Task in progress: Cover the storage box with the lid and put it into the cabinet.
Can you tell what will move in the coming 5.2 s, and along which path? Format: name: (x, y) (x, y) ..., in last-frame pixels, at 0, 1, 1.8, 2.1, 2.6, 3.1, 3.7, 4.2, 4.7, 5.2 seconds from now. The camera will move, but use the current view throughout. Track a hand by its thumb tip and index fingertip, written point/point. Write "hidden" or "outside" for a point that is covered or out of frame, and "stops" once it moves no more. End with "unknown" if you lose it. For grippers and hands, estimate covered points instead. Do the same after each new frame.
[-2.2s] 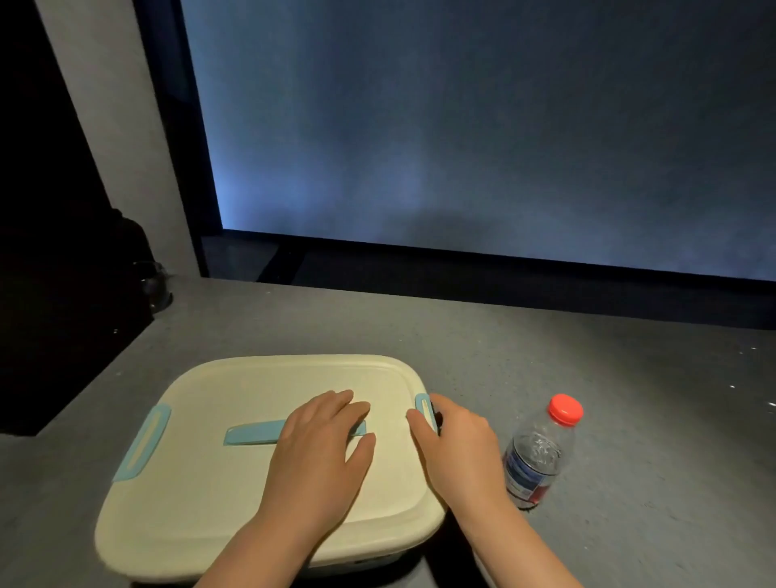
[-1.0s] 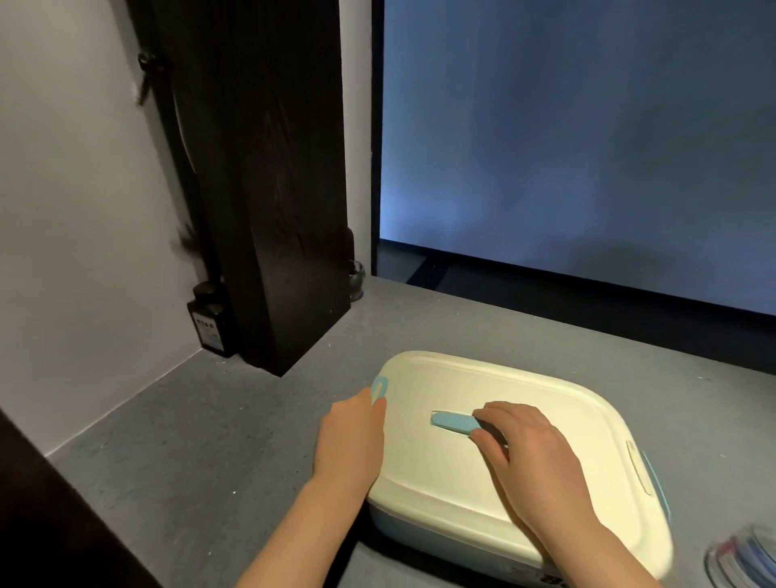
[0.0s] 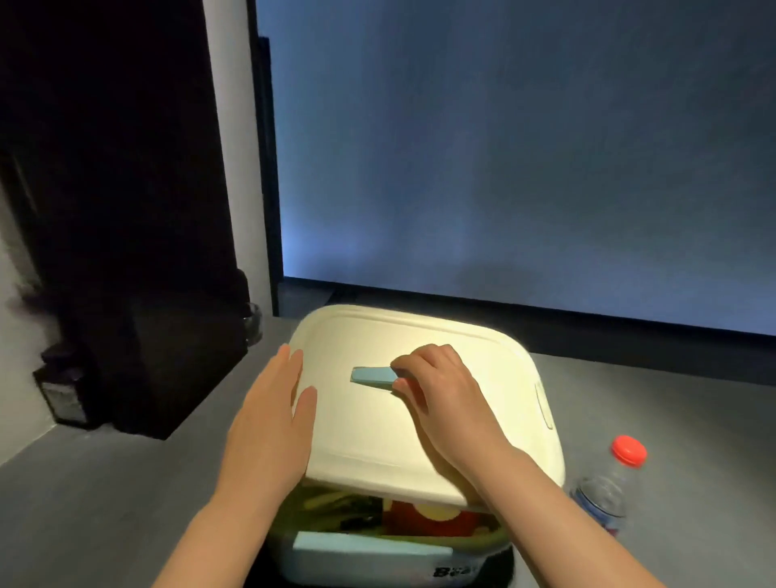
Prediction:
cream lid with blue handle: (418, 400) outside (704, 573) (704, 573) (704, 573) (704, 573) (704, 573) (704, 573) outside (587, 430)
water bottle with red cap: (606, 491) (606, 491) (620, 491) (593, 481) (360, 424) (333, 484) (345, 481) stops
left hand: (310, 385)/(296, 343) outside (642, 503)/(656, 456) (491, 469)/(494, 423) (288, 442)/(287, 404) (302, 470)/(292, 432) (333, 446)/(333, 409) outside/(729, 570) outside (557, 440)/(529, 381)
right hand: (393, 375)/(389, 362) outside (605, 500)/(624, 447) (570, 443)/(594, 436) (349, 388)/(372, 376) (305, 441)/(345, 423) (355, 402)/(387, 377) outside outside (562, 415)/(559, 398)

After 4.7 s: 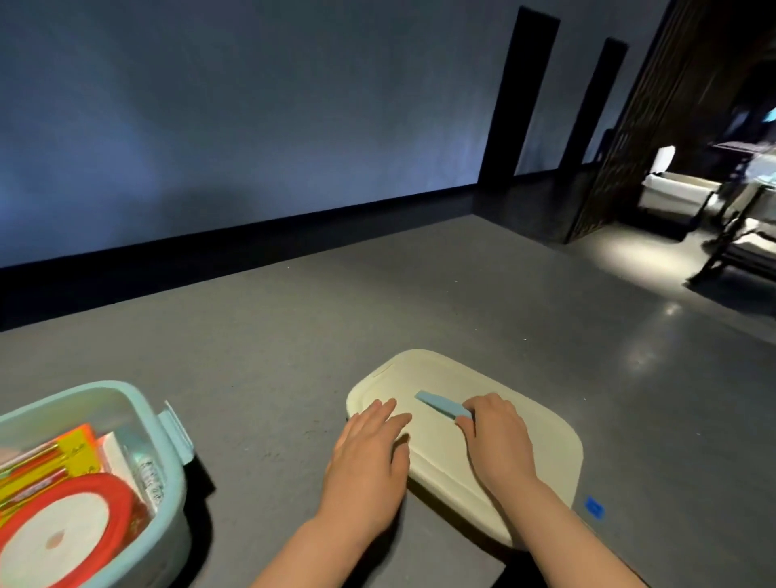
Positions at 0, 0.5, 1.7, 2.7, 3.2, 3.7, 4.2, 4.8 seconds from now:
cream lid with blue handle: (467, 436) (108, 389) outside outside outside outside outside hidden
light blue storage box: (79, 497) (79, 497) (79, 497) (79, 497) (79, 497) outside outside hidden
left hand: (405, 432)/(413, 397) (155, 395)/(101, 338) (98, 473)/(83, 421) outside outside outside outside unknown
right hand: (458, 409)/(461, 399) (181, 352)/(179, 332) (134, 464)/(178, 431) outside outside (113, 445)/(116, 404) (108, 448)/(112, 405) outside

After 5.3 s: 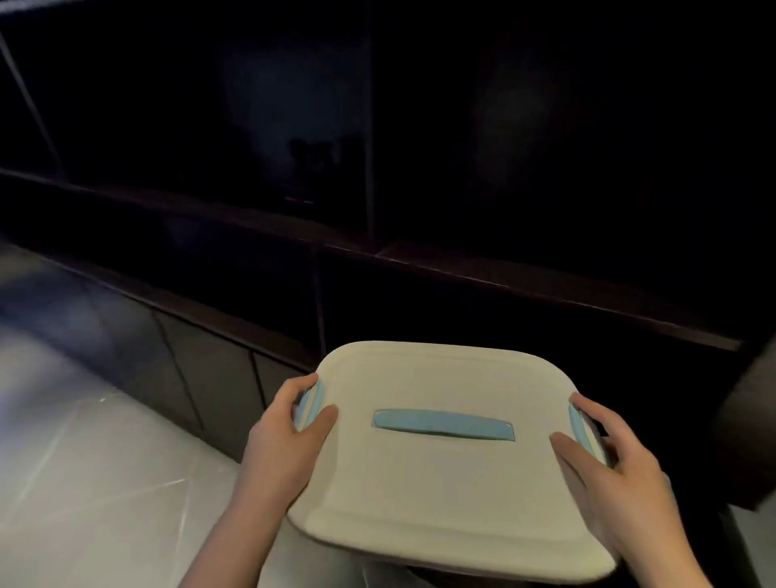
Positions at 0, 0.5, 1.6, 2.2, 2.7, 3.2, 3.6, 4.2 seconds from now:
cream lid with blue handle: (446, 451) outside outside outside outside outside outside outside
light blue storage box: hidden (24, 509) outside outside outside outside outside hidden
left hand: (334, 406)/(323, 378) outside outside outside outside outside outside outside
right hand: (552, 432)/(571, 396) (101, 343)/(95, 310) outside outside outside outside outside outside

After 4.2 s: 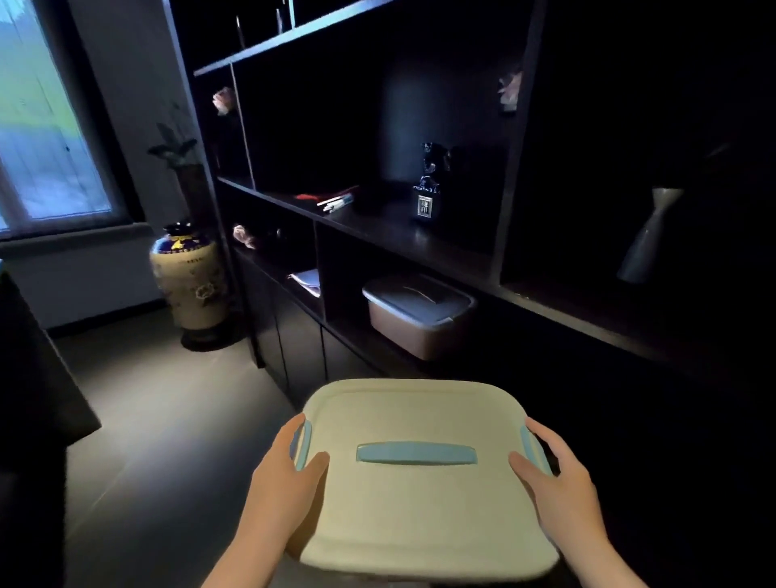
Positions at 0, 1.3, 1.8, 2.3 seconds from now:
cream lid with blue handle: (420, 473) (463, 379) (486, 359) (491, 354)
left hand: (321, 447)/(300, 409) (418, 401)/(435, 388) (447, 374)/(469, 363) (454, 370)/(474, 360)
right hand: (508, 455)/(521, 422) (432, 418)/(459, 408) (466, 384)/(491, 382) (473, 379)/(494, 380)

